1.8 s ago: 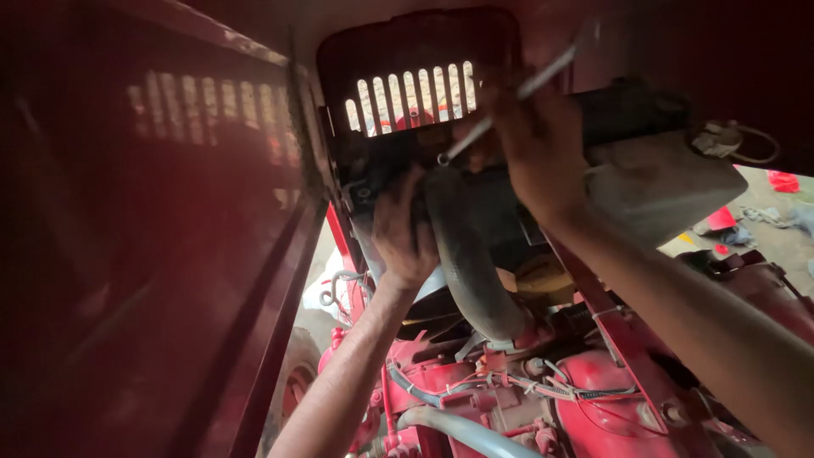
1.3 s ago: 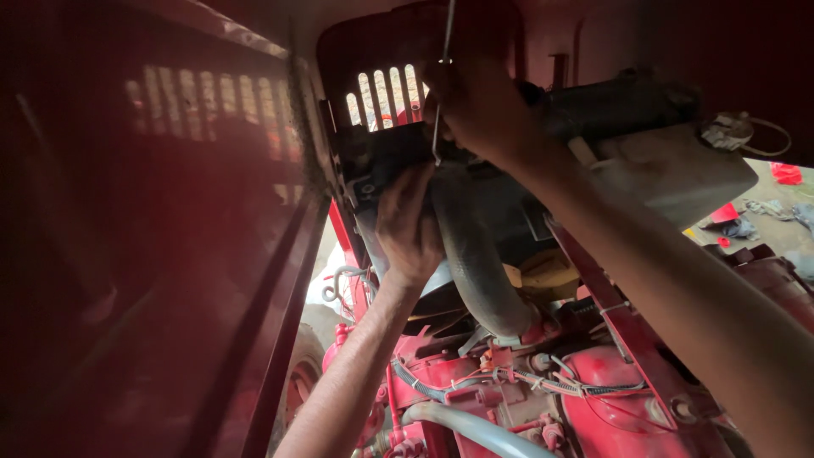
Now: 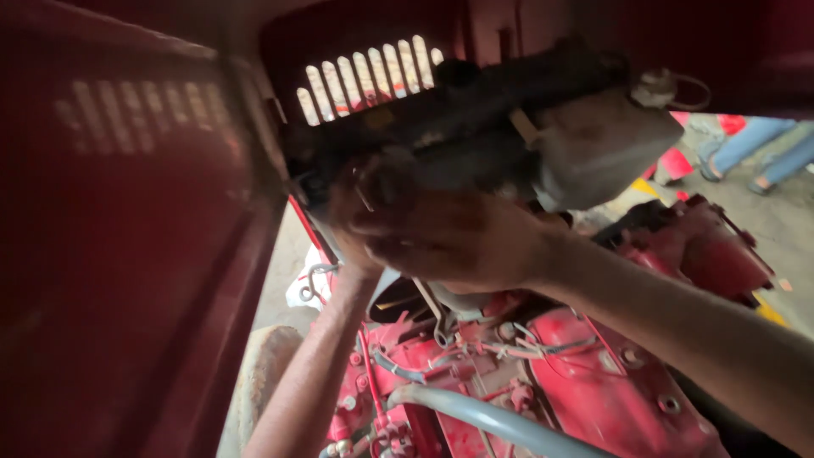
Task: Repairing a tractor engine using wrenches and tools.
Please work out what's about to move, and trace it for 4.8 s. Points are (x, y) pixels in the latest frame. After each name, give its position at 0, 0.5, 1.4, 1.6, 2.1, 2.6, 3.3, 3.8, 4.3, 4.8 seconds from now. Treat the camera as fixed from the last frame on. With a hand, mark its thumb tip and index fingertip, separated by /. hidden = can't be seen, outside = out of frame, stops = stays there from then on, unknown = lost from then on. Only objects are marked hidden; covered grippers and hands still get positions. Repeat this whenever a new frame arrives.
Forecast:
small silver ring wrench: (418, 284) hidden hidden outside outside hidden hidden hidden hidden hidden
left hand: (397, 192)/(377, 159) (411, 192)/(375, 141) (673, 316)/(699, 310) (670, 311)/(685, 307) outside unknown
right hand: (400, 260)/(379, 245) (532, 79)/(527, 94) outside outside outside unknown

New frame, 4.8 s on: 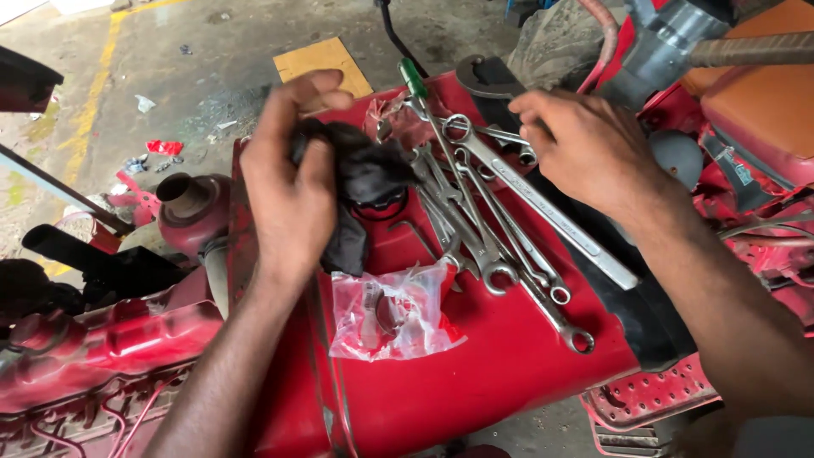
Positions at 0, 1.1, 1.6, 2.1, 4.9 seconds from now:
dark grey cloth rag: (355, 176) (327, 207) (310, 205) (297, 203) hidden
left hand: (309, 152)/(329, 93) (342, 126)/(355, 111) (447, 216)/(488, 200) (338, 161)/(364, 140) (256, 315)/(259, 276)
right hand: (525, 122)/(517, 101) (488, 161)/(489, 144) (501, 164)/(498, 147) (422, 194)/(411, 167) (265, 167)/(253, 157)

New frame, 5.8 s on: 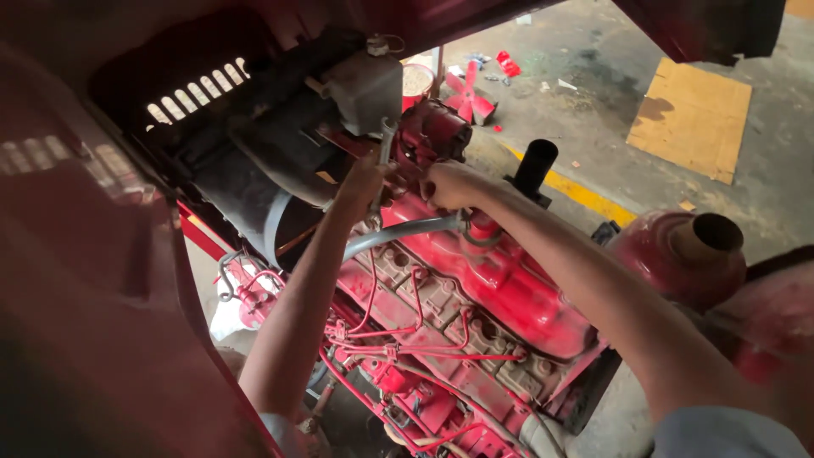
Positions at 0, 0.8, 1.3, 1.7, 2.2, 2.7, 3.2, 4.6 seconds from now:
left hand: (393, 163)/(396, 160) (388, 166)/(386, 162) (386, 166)/(390, 168) (380, 165)/(385, 165) (381, 165)/(386, 170) (381, 163)/(387, 179) (382, 165)/(386, 166) (386, 164)/(389, 165)
right hand: (432, 206)/(426, 199) (413, 174)/(401, 169) (407, 182)/(396, 176) (393, 180)/(394, 166) (403, 179)/(399, 169) (401, 176)/(401, 168) (400, 179)/(394, 168) (404, 179)/(409, 168)

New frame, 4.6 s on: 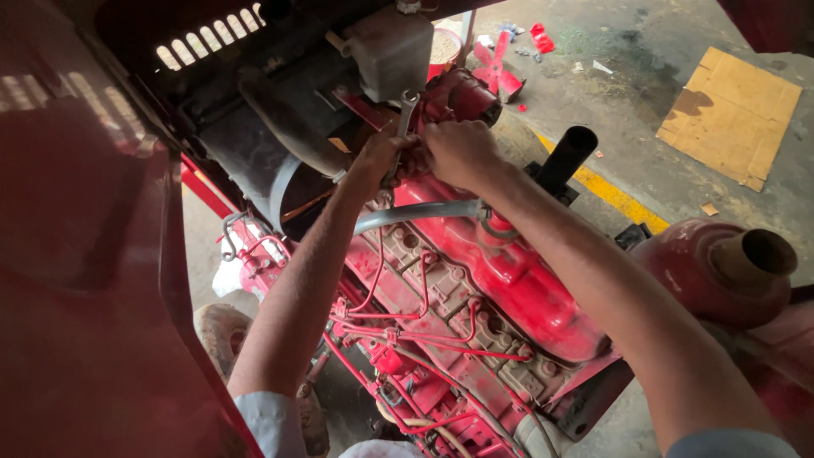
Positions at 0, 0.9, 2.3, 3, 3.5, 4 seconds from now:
silver combination wrench: (401, 134) (396, 132) (400, 138) (381, 112) (450, 144) (465, 155)
left hand: (412, 137)/(415, 139) (410, 134)/(411, 142) (412, 141)/(413, 150) (390, 99)/(404, 114) (396, 114)/(404, 117) (412, 146)/(416, 142)
right hand: (429, 156)/(437, 144) (429, 156)/(431, 142) (433, 162)/(437, 161) (412, 131)/(415, 129) (466, 151)/(463, 165) (467, 155)/(477, 151)

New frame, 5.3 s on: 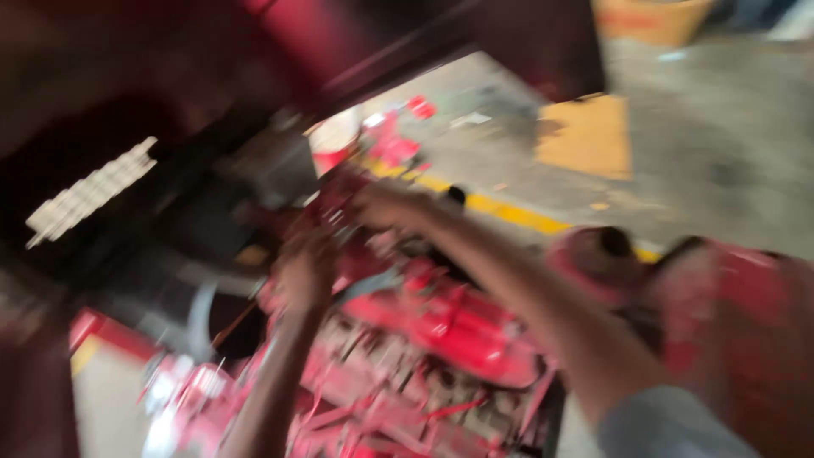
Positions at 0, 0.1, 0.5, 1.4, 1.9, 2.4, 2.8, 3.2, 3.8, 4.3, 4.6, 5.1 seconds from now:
silver combination wrench: (346, 236) (345, 237) (353, 235) (384, 221) (353, 254) (347, 252) (376, 212) (383, 223) (379, 215) (376, 208) (365, 210) (344, 213)
left hand: (330, 246)/(329, 233) (332, 246)/(328, 237) (347, 246)/(338, 247) (349, 253)/(342, 250) (339, 254)/(339, 242) (336, 249)/(334, 239) (336, 247)/(334, 240) (337, 248)/(335, 238) (337, 243)/(338, 232) (336, 244)/(333, 239) (332, 237)/(329, 228) (335, 227)/(327, 230)
right hand: (359, 221)/(353, 219) (354, 226)/(352, 221) (344, 223)/(342, 213) (351, 228)/(363, 229) (361, 266)/(362, 257) (350, 258)/(346, 246) (362, 246)/(354, 240) (368, 245)/(361, 242) (357, 270)/(359, 271) (368, 244)/(353, 236) (358, 234)/(363, 221) (357, 217)/(342, 197)

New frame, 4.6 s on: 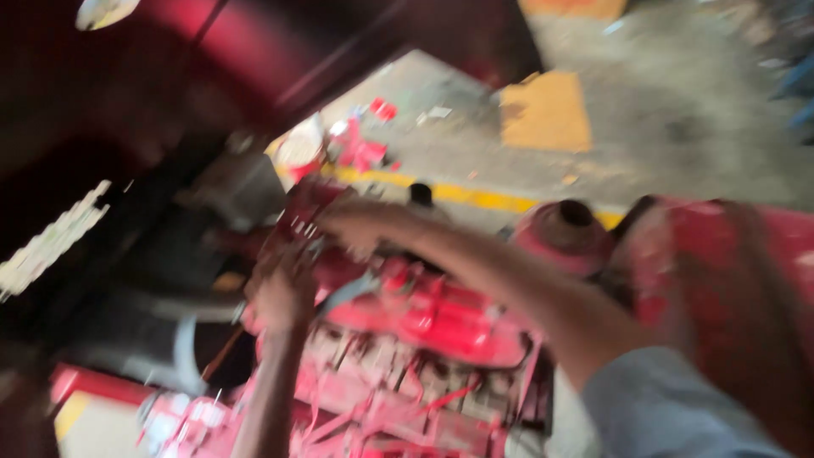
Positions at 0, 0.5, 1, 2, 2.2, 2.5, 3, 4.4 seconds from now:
silver combination wrench: (333, 222) (313, 228) (322, 243) (326, 234) (320, 233) (322, 223) (328, 236) (332, 220)
left hand: (304, 255)/(299, 246) (304, 245)/(297, 249) (300, 246)/(301, 231) (301, 249)/(302, 234) (302, 243)/(300, 229) (310, 241)/(303, 238) (306, 240)/(304, 231) (309, 242)/(302, 239)
right hand: (331, 246)/(334, 233) (327, 229)/(309, 212) (325, 248)/(344, 242) (333, 234)/(353, 234) (320, 228)/(353, 227) (307, 214)/(315, 199) (336, 233)/(360, 230) (314, 219)/(345, 213)

